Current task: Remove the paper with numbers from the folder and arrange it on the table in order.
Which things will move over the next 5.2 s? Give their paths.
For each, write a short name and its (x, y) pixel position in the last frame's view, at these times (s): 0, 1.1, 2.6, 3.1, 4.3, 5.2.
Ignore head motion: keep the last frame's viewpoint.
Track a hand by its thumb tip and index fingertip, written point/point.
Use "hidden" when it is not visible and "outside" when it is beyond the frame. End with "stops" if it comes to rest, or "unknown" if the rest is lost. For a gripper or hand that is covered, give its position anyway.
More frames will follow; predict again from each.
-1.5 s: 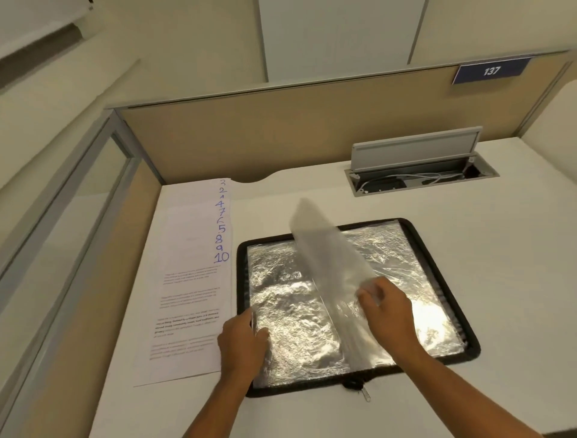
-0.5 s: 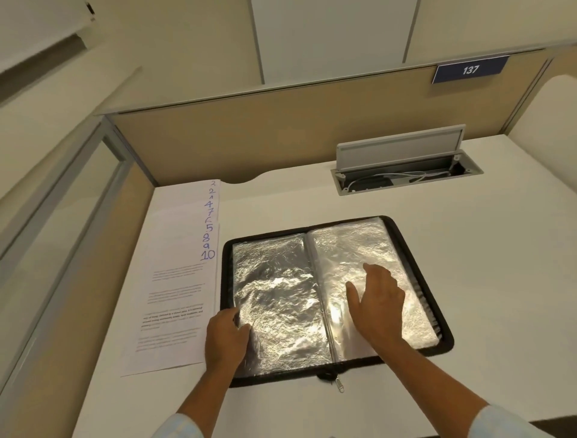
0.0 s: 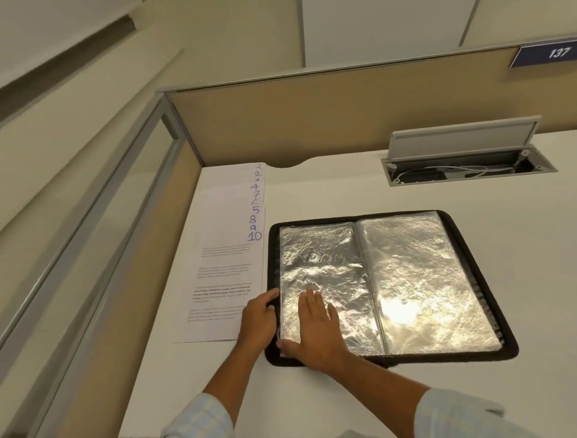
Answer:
black zip folder with plastic sleeves: (379, 287) (358, 292) (374, 287) (486, 286) (534, 298) (479, 250)
left hand: (267, 308)/(276, 289) (295, 314)/(282, 294) (296, 281)/(302, 287) (435, 276)/(448, 282) outside/(509, 281) (390, 313)/(358, 285)
right hand: (280, 339)/(304, 290) (478, 303)/(480, 297) (534, 271)/(532, 267) outside outside (427, 303)/(436, 266)

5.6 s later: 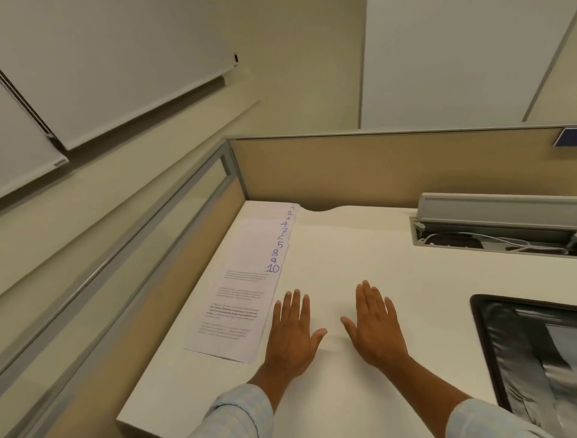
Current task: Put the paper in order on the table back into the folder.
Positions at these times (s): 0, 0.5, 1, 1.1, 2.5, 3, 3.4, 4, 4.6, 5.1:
paper sheet numbered 1: (266, 217) (266, 217) (266, 217) (266, 217) (318, 225) (328, 183) (290, 191) (257, 215) (254, 224) (250, 223)
left hand: (326, 329)/(304, 304) (268, 267)/(257, 254) (254, 231)/(251, 222) (254, 227)/(251, 219) (294, 256)/(287, 241) (311, 249)/(302, 233) (270, 204)/(271, 198) (237, 217)/(224, 207) (247, 243)/(243, 232) (242, 242)/(240, 232)
right hand: (346, 314)/(362, 288) (291, 267)/(311, 248) (287, 244)/(301, 233) (286, 232)/(297, 225) (349, 208)/(347, 211) (355, 155)/(356, 157) (317, 146)/(317, 145) (279, 236)/(277, 238) (257, 243)/(263, 233) (257, 243)/(266, 231)

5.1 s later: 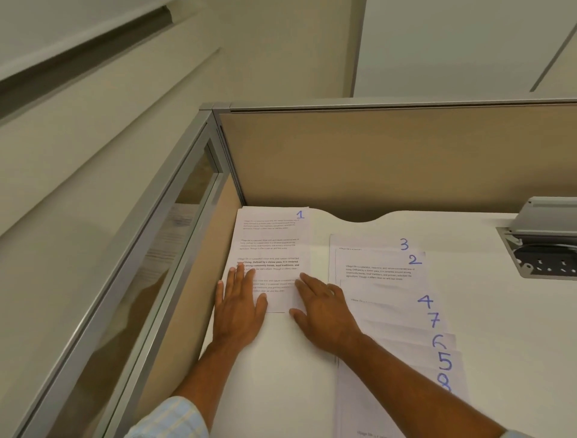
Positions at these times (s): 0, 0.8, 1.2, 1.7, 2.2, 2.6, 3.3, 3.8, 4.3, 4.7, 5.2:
paper sheet numbered 2: (379, 274) (381, 274) (399, 266) (514, 219) (514, 215) (424, 250) (361, 260) stops
paper sheet numbered 3: (370, 243) (370, 243) (370, 243) (370, 243) (370, 243) (370, 243) (370, 243) (423, 271) (419, 272) (425, 267) (447, 257)
left hand: (261, 293)/(250, 269) (374, 309)/(353, 279) (376, 309)/(354, 278) (402, 317)/(376, 284) (426, 242)/(383, 209) (359, 247)/(356, 242) (336, 288)/(316, 263) stops
right hand: (294, 302)/(300, 273) (421, 257)/(423, 262) (454, 244)/(450, 249) outside outside (503, 209)/(489, 209) (398, 271)/(400, 278) (431, 263)/(448, 255) (420, 257)/(436, 243) (438, 242)/(448, 245) (482, 215)/(487, 211)

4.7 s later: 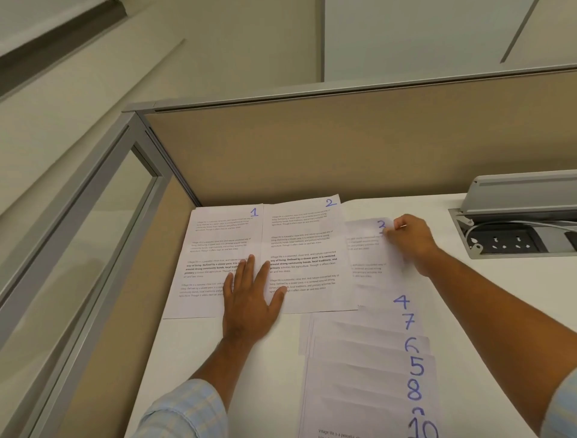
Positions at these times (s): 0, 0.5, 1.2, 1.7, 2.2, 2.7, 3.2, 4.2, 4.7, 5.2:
paper sheet numbered 3: (370, 257) (396, 245) (392, 247) (386, 247) (403, 250) stops
grey cable box lid: (523, 192) (523, 192) (523, 192) (523, 192) (523, 192) (523, 192) outside outside outside outside
left hand: (281, 287)/(264, 262) (282, 288)/(265, 263) (288, 290)/(271, 266) (286, 291)/(268, 265) (292, 294)/(271, 267) (413, 308)/(385, 275) (459, 259)/(428, 237) (452, 261)/(427, 243) (390, 312)/(380, 297) (392, 371)/(374, 340)
right hand: (387, 230)/(394, 233) (426, 200)/(432, 195) (389, 257)/(397, 235) (396, 255)/(404, 231) (425, 318)/(430, 296) (442, 302)/(442, 277) (515, 192)/(510, 159) (522, 267)/(507, 248) (446, 318)/(439, 311) (417, 315)/(417, 298)

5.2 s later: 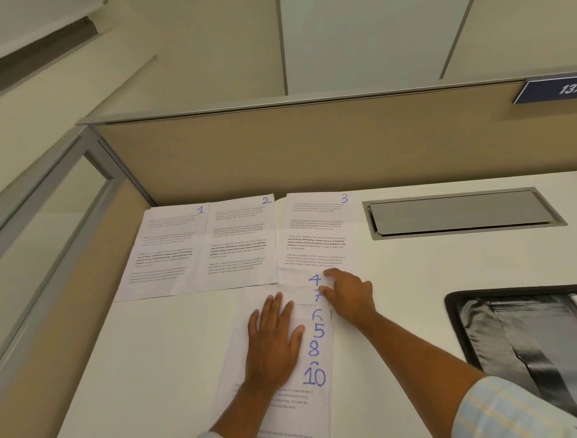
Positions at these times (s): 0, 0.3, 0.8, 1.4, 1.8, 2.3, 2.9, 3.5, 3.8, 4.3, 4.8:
paper sheet numbered 4: (296, 279) (297, 278) (333, 240) (409, 197) (475, 222) (441, 230) (411, 239) (401, 232) stops
paper sheet numbered 5: (308, 331) (308, 331) (308, 331) (308, 331) (308, 331) (308, 331) (308, 331) (308, 331) (308, 331) (308, 331) (289, 324)
paper sheet numbered 7: (303, 296) (304, 295) (343, 315) (402, 283) (378, 339) (384, 363) stops
left hand: (298, 327)/(289, 306) (299, 327)/(289, 304) (297, 333)/(288, 306) (373, 259)/(373, 252) (366, 301)/(364, 296) (337, 263)/(328, 248) (335, 268)/(322, 250) (334, 267)/(322, 248) (329, 261)/(317, 246) (297, 365)/(279, 340) (295, 391)/(266, 350)
right hand: (322, 283)/(327, 272) (313, 281)/(329, 288) (371, 245)/(379, 253) (474, 200)/(480, 211) (550, 160)/(555, 166) (486, 169)/(488, 173) (399, 265)/(407, 243) (394, 259)/(400, 235) (399, 264)/(405, 240) (374, 355)/(372, 319) (326, 349)/(325, 316)

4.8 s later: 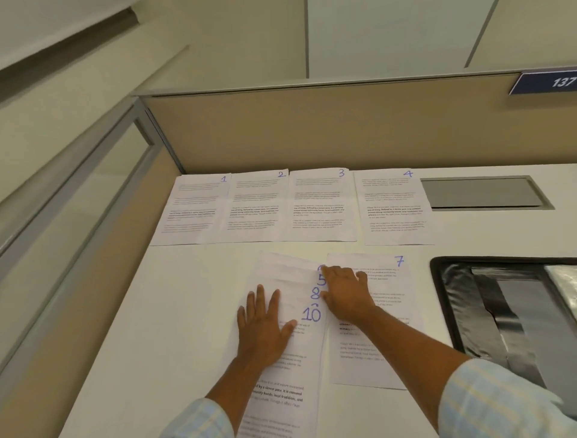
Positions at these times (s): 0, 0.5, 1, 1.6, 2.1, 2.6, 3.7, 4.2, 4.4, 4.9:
paper sheet numbered 5: (293, 277) (312, 279) (352, 273) (443, 250) (464, 214) (478, 210) (470, 206) stops
paper sheet numbered 6: (290, 264) (290, 264) (290, 264) (290, 264) (290, 264) (290, 264) (290, 264) (290, 264) (301, 269) (298, 262)
left hand: (294, 318)/(273, 288) (287, 323)/(269, 290) (294, 306)/(278, 281) (400, 249)/(402, 241) (439, 214)/(439, 209) (431, 236)/(415, 220) (407, 253)/(384, 232) (306, 293)/(292, 270) (295, 303)/(284, 276) (291, 299)/(276, 271)
right hand: (322, 289)/(324, 265) (340, 251)/(338, 261) (408, 207)/(401, 215) (520, 207)/(506, 208) (526, 245)/(522, 242) (528, 228)/(525, 228) (431, 254)/(442, 235) (342, 273)/(348, 256) (326, 267)/(337, 245) (327, 240)/(333, 248)

